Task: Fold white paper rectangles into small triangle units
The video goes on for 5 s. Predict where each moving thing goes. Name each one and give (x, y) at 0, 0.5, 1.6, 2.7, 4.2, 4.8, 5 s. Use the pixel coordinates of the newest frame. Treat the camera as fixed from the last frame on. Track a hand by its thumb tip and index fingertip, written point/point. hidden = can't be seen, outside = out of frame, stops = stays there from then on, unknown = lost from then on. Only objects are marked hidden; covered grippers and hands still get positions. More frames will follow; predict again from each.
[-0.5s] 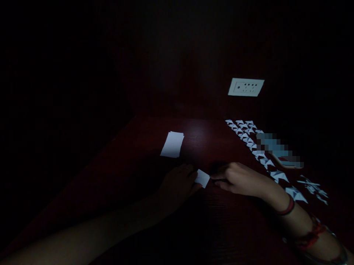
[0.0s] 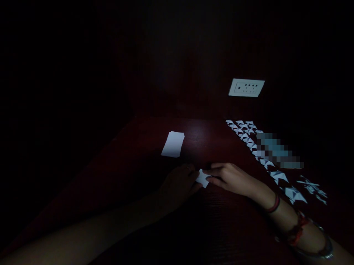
left hand: (199, 184)/(200, 175) (194, 187)/(197, 184) (199, 188)/(205, 182) (198, 192)/(207, 183) (200, 186)/(210, 178) stops
right hand: (210, 180)/(203, 176) (210, 179)/(204, 175) (216, 180)/(208, 175) (216, 183)/(209, 178) (211, 168)/(212, 172) (213, 171)/(208, 172) (217, 176)/(210, 180)

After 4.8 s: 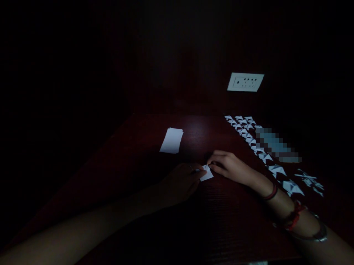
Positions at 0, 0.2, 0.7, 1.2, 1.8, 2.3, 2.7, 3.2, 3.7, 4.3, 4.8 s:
right hand: (212, 167)/(207, 168) (216, 172)/(209, 175) (217, 174)/(209, 176) (217, 175)/(208, 177) (219, 175)/(208, 175) (218, 175)/(206, 175) (220, 177)/(214, 182) (219, 173)/(208, 173) (219, 179)/(210, 182) (212, 168)/(206, 167) (211, 169)/(209, 166)

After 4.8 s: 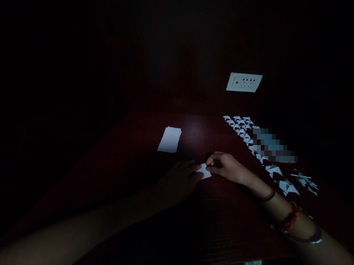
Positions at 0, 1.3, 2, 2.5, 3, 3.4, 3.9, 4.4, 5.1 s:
left hand: (196, 182)/(204, 176) (193, 182)/(203, 175) (195, 181)/(204, 177) (194, 180)/(201, 178) (193, 179)/(198, 173) (194, 178)/(198, 173) (194, 178)/(198, 171) (196, 180)/(201, 173) (195, 188)/(202, 181)
right hand: (209, 169)/(206, 166) (208, 169)/(205, 166) (206, 170)/(203, 165) (205, 171)/(199, 166) (207, 173)/(204, 169) (204, 173)/(203, 169) (204, 172)/(203, 170) (203, 172)/(202, 173) (208, 178)/(204, 181)

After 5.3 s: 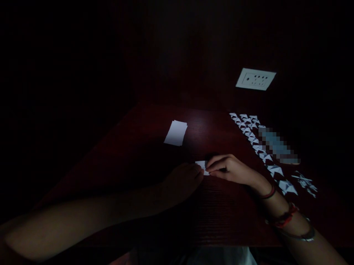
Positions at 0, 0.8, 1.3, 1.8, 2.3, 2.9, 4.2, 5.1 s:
left hand: (197, 180)/(204, 175) (203, 186)/(204, 175) (203, 184)/(206, 173) (203, 183)/(204, 174) (200, 182)/(204, 175) stops
right hand: (212, 174)/(206, 176) (215, 177)/(207, 177) (210, 169)/(205, 169) (210, 169)/(206, 172) (213, 172)/(206, 174) (216, 173)/(205, 175) (220, 182)/(210, 184) (219, 180)/(210, 182)

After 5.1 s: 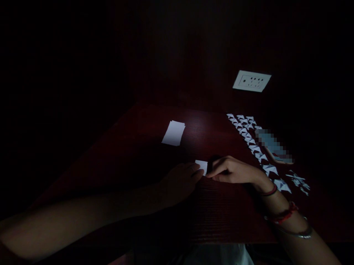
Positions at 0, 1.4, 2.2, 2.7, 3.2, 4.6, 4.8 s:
right hand: (216, 179)/(207, 181) (208, 162)/(210, 164) (211, 164)/(208, 165) (216, 169)/(208, 172) (217, 170)/(208, 172) (214, 166)/(207, 163) (213, 167)/(209, 165)

